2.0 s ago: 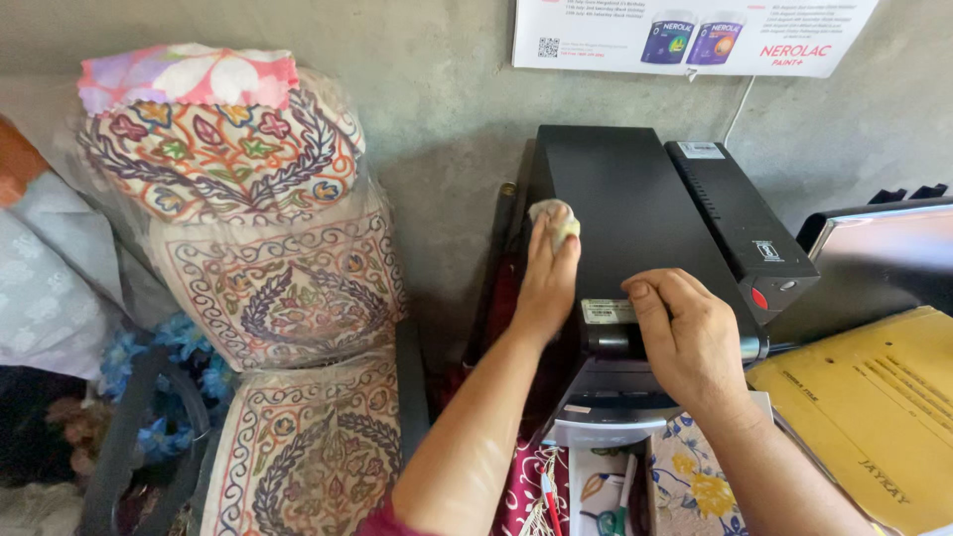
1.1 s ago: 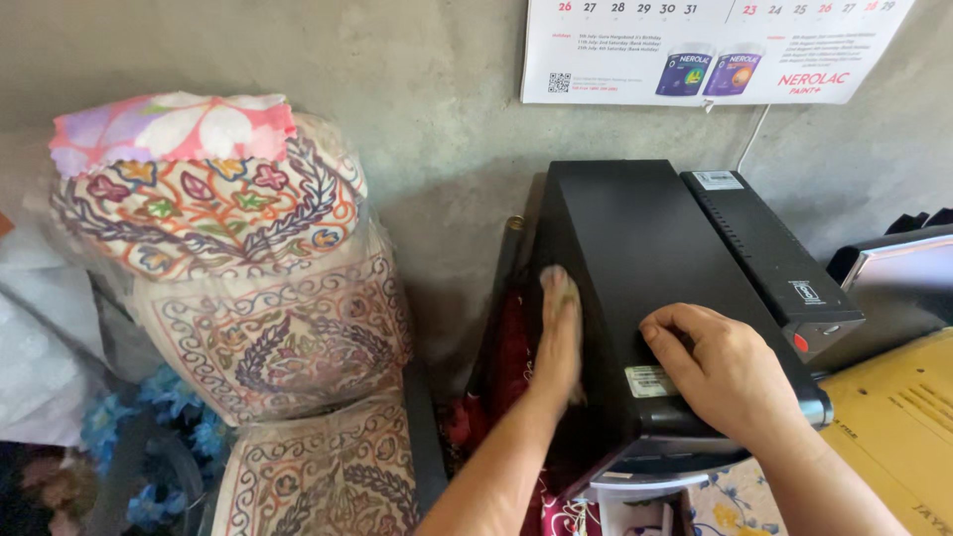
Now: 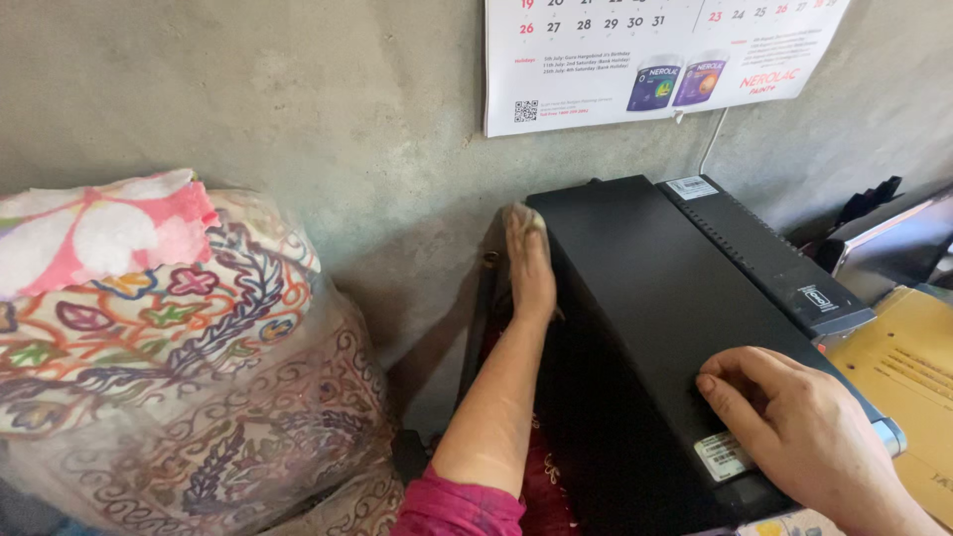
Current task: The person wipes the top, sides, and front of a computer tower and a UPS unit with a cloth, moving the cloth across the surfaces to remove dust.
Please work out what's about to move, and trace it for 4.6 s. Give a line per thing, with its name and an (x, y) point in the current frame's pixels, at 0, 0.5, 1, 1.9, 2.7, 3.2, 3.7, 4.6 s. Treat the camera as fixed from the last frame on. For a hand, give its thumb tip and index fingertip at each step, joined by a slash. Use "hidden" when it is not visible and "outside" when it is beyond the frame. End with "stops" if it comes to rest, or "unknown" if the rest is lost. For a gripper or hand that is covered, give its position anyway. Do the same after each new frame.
off-white dusting cloth: (526, 220) (622, 270) (664, 391) (617, 441) (702, 474) (657, 446) (589, 336) (568, 201)
left hand: (535, 229)/(517, 206) (620, 311)/(601, 247) (676, 456)/(632, 363) (627, 460)/(593, 402) (723, 534)/(672, 446) (663, 479)/(628, 408) (603, 355)/(574, 305) (565, 210)/(543, 180)
right hand: (703, 380)/(712, 378) (707, 380)/(713, 373) (713, 380)/(717, 368) (731, 394)/(726, 384) (744, 387)/(738, 377) (747, 387)/(739, 375) (726, 381)/(727, 373) (712, 373)/(720, 364)

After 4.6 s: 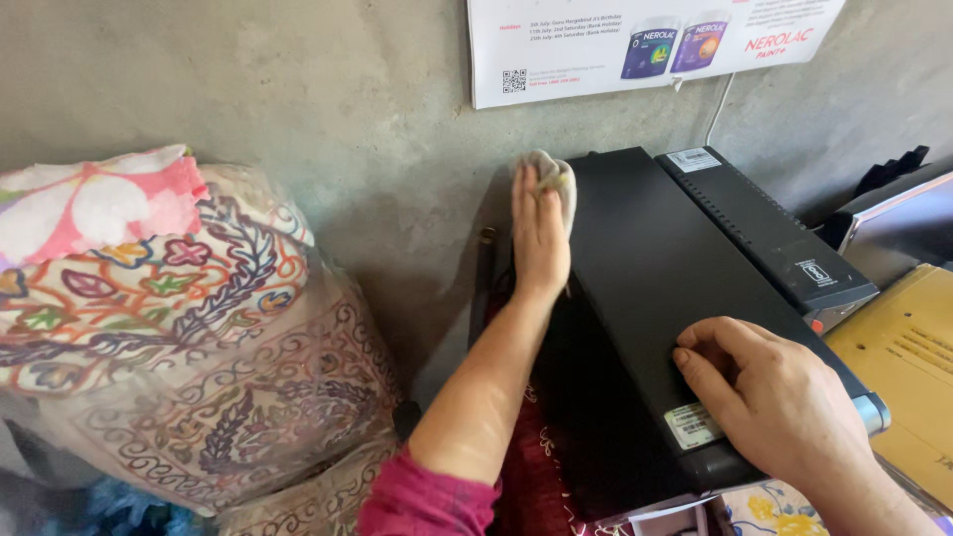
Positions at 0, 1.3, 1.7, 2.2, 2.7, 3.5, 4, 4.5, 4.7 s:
off-white dusting cloth: (551, 185) (609, 279) (566, 218) (554, 195) (623, 308) (623, 323) (572, 243) (583, 247) (622, 303)
left hand: (546, 194)/(528, 164) (623, 318)/(634, 309) (593, 241)/(592, 222) (580, 215)/(579, 197) (652, 343)/(653, 297) (659, 370)/(660, 321) (608, 258)/(597, 229) (621, 268)/(609, 234) (657, 339)/(655, 295)
right hand: (678, 353)/(690, 344) (689, 348)/(694, 343) (691, 347)/(698, 342) (693, 346)/(698, 339) (696, 344)/(702, 338) (700, 347)/(699, 335) (702, 349)/(700, 338) (713, 351)/(711, 343) (735, 343)/(727, 334)

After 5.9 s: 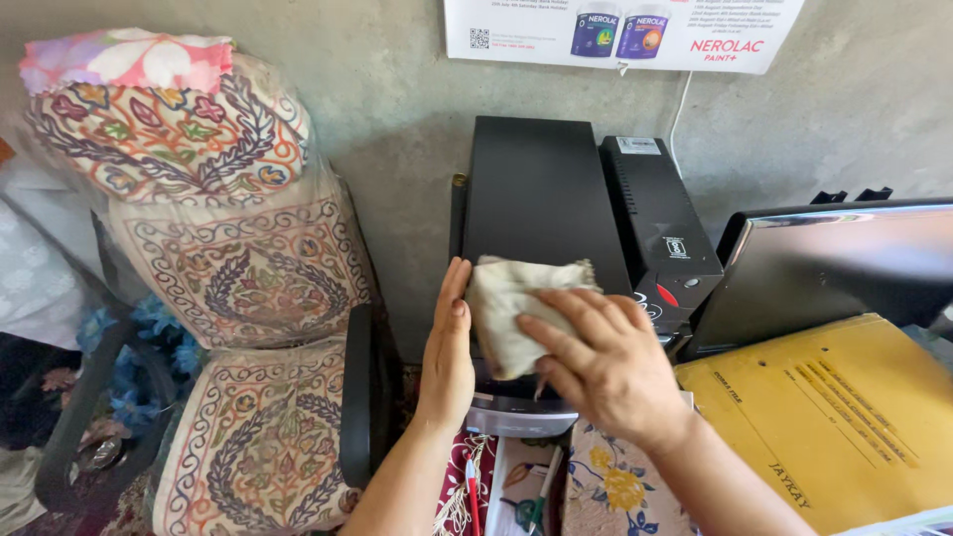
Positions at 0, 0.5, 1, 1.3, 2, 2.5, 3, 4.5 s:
off-white dusting cloth: (521, 305) (503, 289) (609, 327) (584, 324) (599, 197) (584, 132) (570, 241) (529, 239)
left hand: (452, 303)/(459, 261) (459, 302)/(470, 264) (473, 311)/(480, 270) (469, 310)/(475, 273) (537, 271)/(517, 238) (538, 269)/(520, 233) (526, 239)/(500, 213) (498, 240)/(464, 209)
right hand: (540, 366)/(523, 315) (487, 334)/(484, 287) (564, 343)/(565, 308) (554, 351)/(557, 324) (598, 199)/(603, 186) (578, 130)/(583, 121) (586, 278)/(554, 237) (539, 293)/(493, 267)

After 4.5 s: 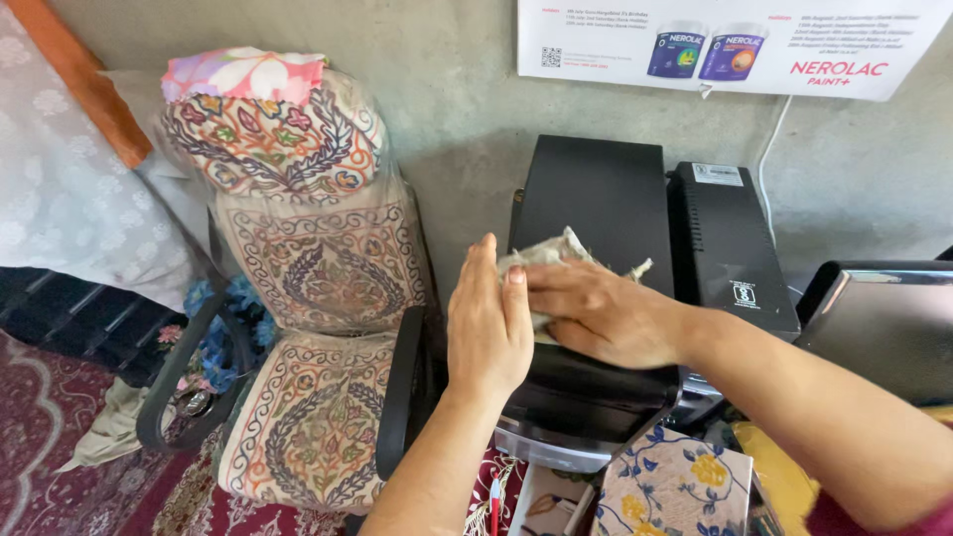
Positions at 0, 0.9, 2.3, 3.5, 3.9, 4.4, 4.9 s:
off-white dusting cloth: (554, 271) (634, 319) (630, 234) (621, 256) (553, 222) (600, 156) (609, 248)
left hand: (517, 272)/(488, 236) (494, 286)/(496, 267) (498, 285)/(496, 267) (527, 291)/(499, 264) (528, 283)/(503, 259) stops
right hand: (559, 329)/(514, 296) (672, 361)/(616, 347) (636, 260)/(606, 230) (644, 292)/(605, 264) (564, 252)/(533, 222) (592, 166)/(578, 141) (627, 289)/(587, 258)

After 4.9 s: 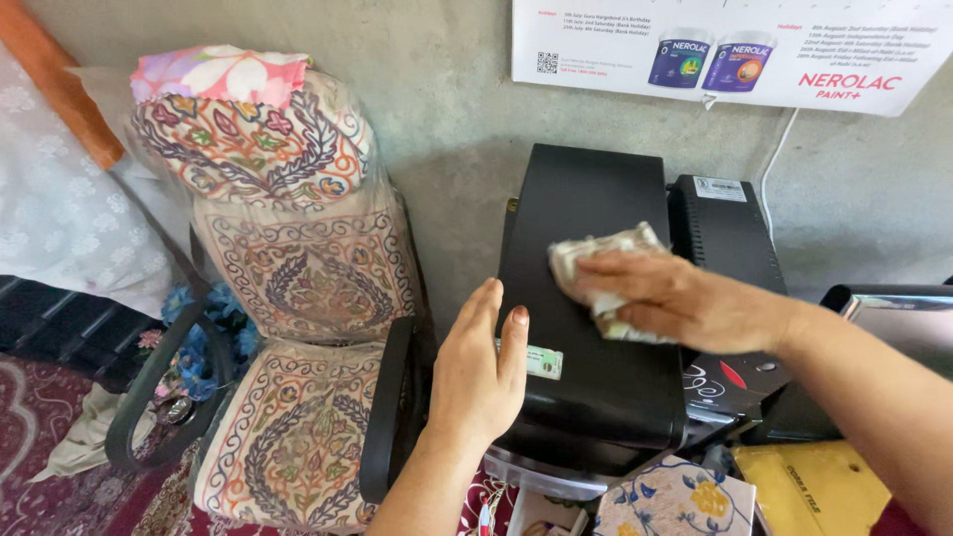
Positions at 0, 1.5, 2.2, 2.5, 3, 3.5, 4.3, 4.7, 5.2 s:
off-white dusting cloth: (608, 277) (640, 398) (660, 448) (520, 415) (529, 439) (594, 497) (546, 470) (634, 465) (660, 456)
left hand: (520, 311)/(493, 284) (462, 409)/(474, 350) (422, 432)/(480, 392) (419, 427)/(475, 387) (415, 435)/(474, 397) (436, 452)/(476, 419) (465, 466)/(494, 438) (462, 468)/(491, 436) (470, 475)/(493, 428)
right hand: (626, 322)/(584, 286) (656, 418)/(619, 374) (609, 461)/(621, 420) (480, 443)/(460, 416) (488, 442)/(492, 428) (562, 494)/(586, 491) (570, 474)/(571, 468) (624, 464)/(684, 464) (670, 474)/(701, 434)

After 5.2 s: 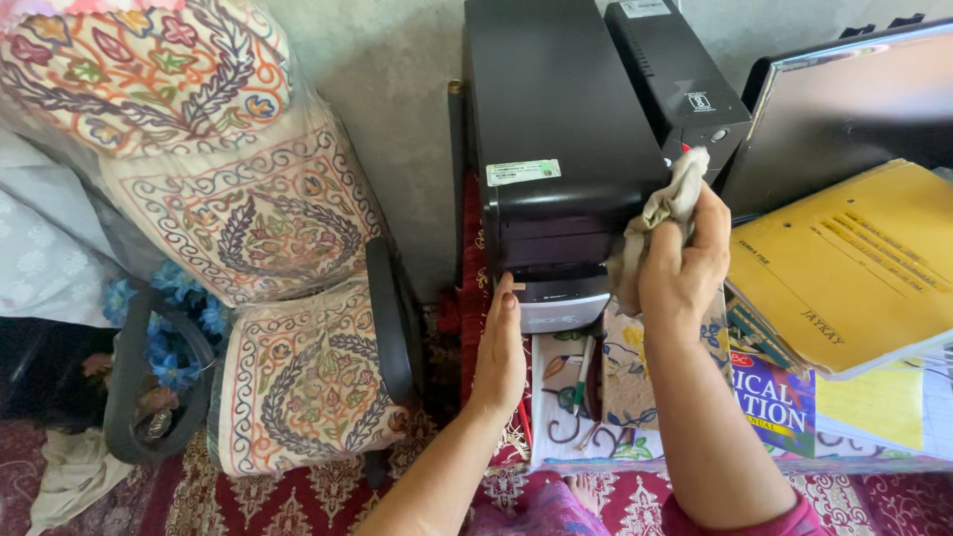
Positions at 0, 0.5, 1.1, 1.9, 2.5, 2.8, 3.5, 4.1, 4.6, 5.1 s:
off-white dusting cloth: (658, 223) (644, 258) (639, 256) (659, 172) (571, 172) (491, 278) (550, 258) (539, 262) (518, 275) (514, 309)
left hand: (507, 300)/(508, 275) (520, 302)/(525, 278) (534, 298)/(523, 277) (556, 303)/(543, 283) (484, 301)/(488, 275) (429, 323)/(431, 292) (451, 340)/(464, 313) (439, 335)/(461, 306) (461, 348)/(460, 303) (496, 394)/(477, 337)
right hand: (670, 233)/(686, 189) (655, 252)/(642, 227) (652, 263)/(642, 222) (672, 197)/(678, 157) (522, 226)/(505, 182) (466, 316)/(449, 283) (522, 292)/(517, 271) (511, 287)/(515, 260) (502, 295)/(512, 264) (500, 331)/(509, 314)

